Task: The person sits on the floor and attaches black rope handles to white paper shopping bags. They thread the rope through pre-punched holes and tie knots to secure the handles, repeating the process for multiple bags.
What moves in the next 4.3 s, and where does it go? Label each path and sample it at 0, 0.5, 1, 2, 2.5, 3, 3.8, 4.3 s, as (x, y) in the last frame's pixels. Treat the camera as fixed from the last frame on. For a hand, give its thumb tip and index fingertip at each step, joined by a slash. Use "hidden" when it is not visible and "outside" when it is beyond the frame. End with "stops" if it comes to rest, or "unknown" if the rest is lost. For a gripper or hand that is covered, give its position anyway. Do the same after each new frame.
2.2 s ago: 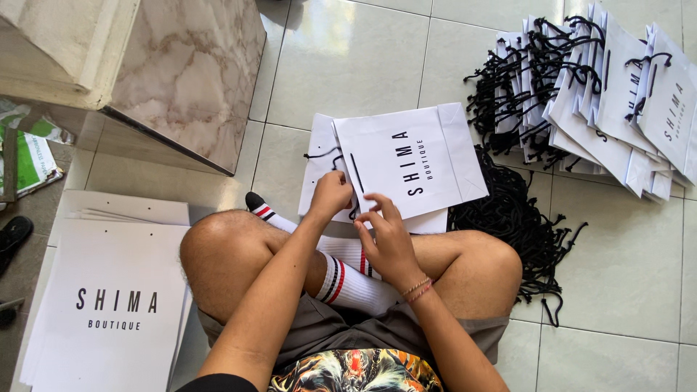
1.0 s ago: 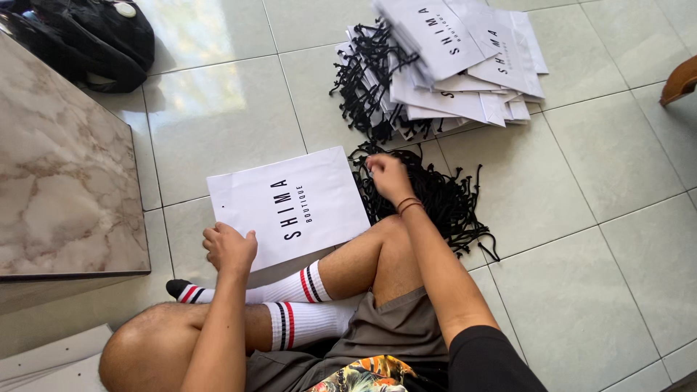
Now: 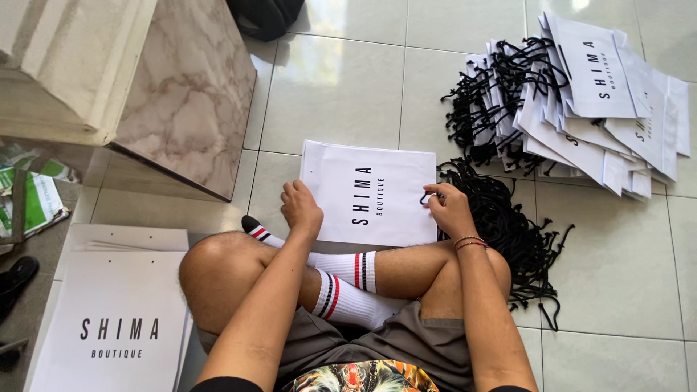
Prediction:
white SHIMA paper bag: (368, 195) (396, 198) (396, 198) (397, 198) (399, 192) (398, 194) (397, 193) (405, 192)
black rope handle: (429, 197) (406, 202) (390, 189) (412, 211) (410, 210) (405, 208) (396, 206) (359, 178)
left hand: (303, 202)/(300, 192) (341, 204)/(327, 192) (354, 195)/(355, 189) (338, 197)/(330, 186) (345, 185)/(344, 176) (342, 188)/(343, 182) (339, 189)/(338, 189) (341, 169)/(346, 163)
right hand: (430, 196)/(425, 191) (392, 192)/(396, 196) (399, 189)/(394, 184) (359, 194)/(360, 197) (352, 174)/(353, 177) (351, 190)/(345, 182) (351, 192)/(345, 180) (359, 192)/(354, 176)

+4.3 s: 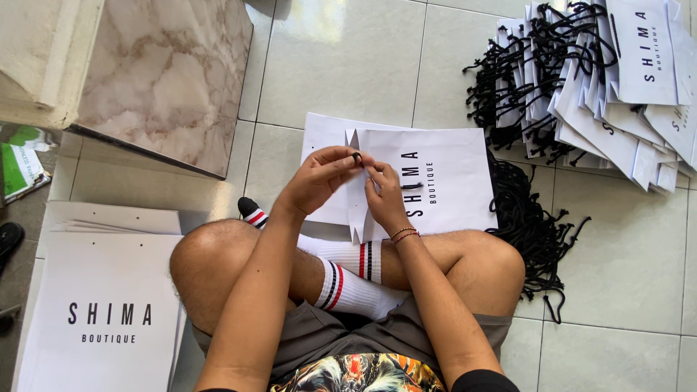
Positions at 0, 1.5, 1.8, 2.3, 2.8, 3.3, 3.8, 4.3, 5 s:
black rope handle: (376, 172) (370, 177) (378, 176) (382, 180) (371, 174) (418, 162) (377, 179) stops
left hand: (355, 161)/(361, 155) (370, 188)/(370, 194) (372, 181)/(377, 177) (380, 186)/(380, 182) (380, 178)/(380, 172) (348, 181)/(343, 172) (383, 193)/(380, 188) (369, 191)/(363, 172) (353, 196)/(350, 195)
right hand: (370, 179)/(364, 162) (374, 192)/(377, 194) (381, 183)/(379, 175) (389, 180)/(385, 179) (366, 183)/(368, 178) (498, 167)/(501, 156) (384, 196)/(385, 190) (374, 196)/(374, 188) (361, 199)/(363, 202)

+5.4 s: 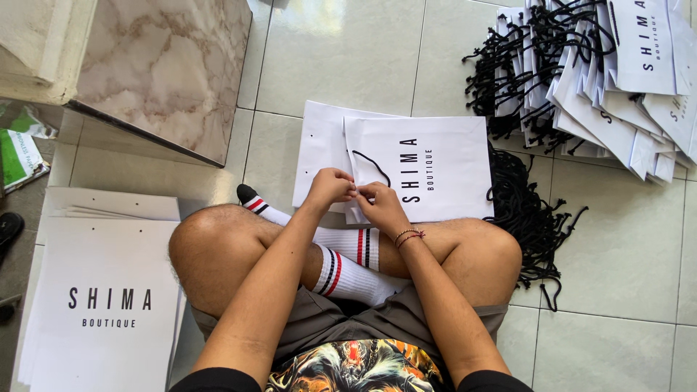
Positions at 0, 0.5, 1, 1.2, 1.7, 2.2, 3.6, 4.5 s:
white SHIMA paper bag: (418, 171) (418, 169) (421, 166) (422, 167) (423, 169) (423, 169) (420, 167) (371, 156)
black rope handle: (377, 166) (375, 164) (371, 157) (359, 164) (367, 173) (362, 170) (356, 170) (295, 111)
left hand: (350, 184)/(351, 182) (355, 189)/(351, 190) (362, 177)/(357, 171) (355, 145)/(359, 144) (365, 170)/(367, 162) (369, 186)/(367, 190) (353, 182)/(338, 159) (307, 149)/(302, 141)
right hand: (352, 197)/(355, 189) (364, 194)/(358, 185) (363, 194)/(361, 176) (359, 200)/(358, 183) (379, 185)/(372, 179) (372, 188)/(374, 190) (465, 159)/(482, 146) (469, 184)/(467, 178)

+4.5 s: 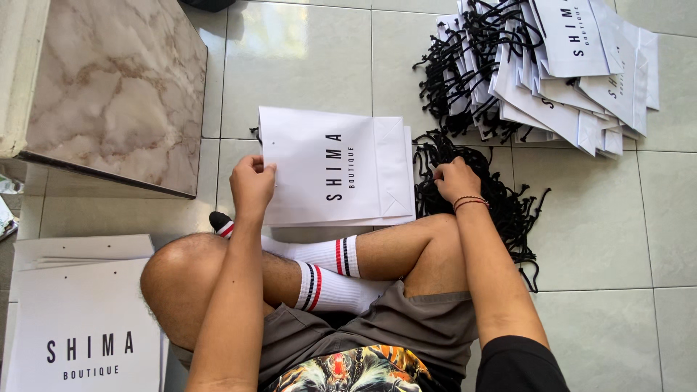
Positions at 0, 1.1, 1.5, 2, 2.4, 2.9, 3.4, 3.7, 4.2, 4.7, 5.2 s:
white SHIMA paper bag: (338, 167) (372, 181) stops
black rope handle: (256, 133) (276, 127) stops
black rope handle: (438, 174) (385, 196) (383, 200) (388, 198) (384, 196) (378, 197) (378, 196) (369, 188) (314, 165) (330, 178) (337, 178)
left hand: (275, 167)/(270, 161) (343, 186)/(343, 179) (338, 189)/(339, 181) (324, 189)/(322, 181) (318, 178)/(313, 165) (314, 159)/(319, 162) (317, 169)/(319, 165) (310, 172)/(305, 174) (302, 153)/(304, 158) (322, 166)/(319, 159) (336, 180)/(333, 182)
right hand: (437, 182)/(435, 176) (352, 193)/(347, 176) (342, 193)/(341, 182) (334, 187)/(334, 188) (325, 165)/(326, 167) (315, 175)/(318, 166) (327, 176)/(320, 168) (331, 175)/(324, 162) (318, 179)/(320, 157) (334, 178)/(328, 172) (336, 182)/(335, 177)

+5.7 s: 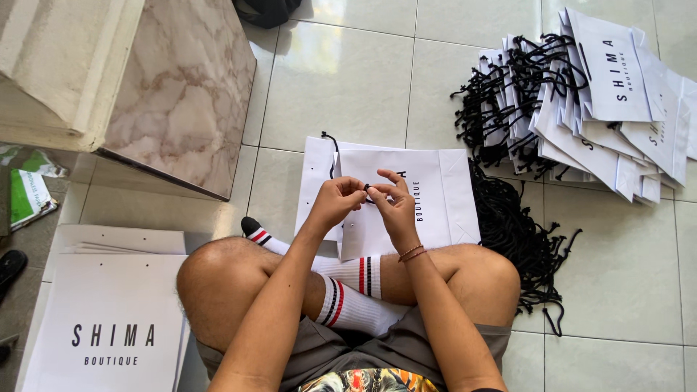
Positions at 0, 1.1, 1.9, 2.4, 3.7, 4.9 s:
white SHIMA paper bag: (407, 203) (406, 203) (412, 200) (412, 200) (415, 200) (422, 198)
black rope handle: (367, 191) (366, 191) (370, 192) (372, 194) (378, 196) (355, 199)
left hand: (363, 195)/(367, 192) (347, 187)/(344, 172) (380, 210)/(377, 201) (366, 210)/(357, 196) (351, 219)/(355, 216) (344, 183)/(348, 188)
right hand: (371, 191)/(368, 188) (383, 194)/(377, 190) (378, 210)/(379, 205) (369, 214)/(368, 206) (357, 224)/(358, 221) (362, 226)/(360, 212)

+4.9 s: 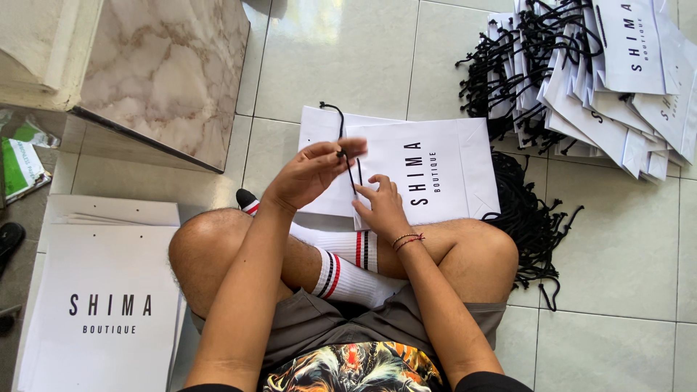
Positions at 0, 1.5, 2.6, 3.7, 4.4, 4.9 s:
white SHIMA paper bag: (421, 173) (423, 174) (423, 174) (406, 173) (410, 160) (401, 154)
black rope handle: (340, 119) (340, 119) (340, 119) (340, 119) (333, 118) (321, 132)
black rope handle: (352, 172) (372, 180) (372, 186) (340, 199) (348, 190) (349, 161)
left hand: (340, 155)/(344, 160) (369, 182)/(374, 183) (378, 192)/(378, 189) (349, 163)/(346, 162) (367, 187)/(360, 182) (348, 176)/(349, 165)
right hand: (359, 201)/(358, 187) (374, 186)/(376, 182) (385, 183)/(383, 183) (367, 208)/(353, 194) (365, 194)/(367, 192) (367, 222)/(360, 236)

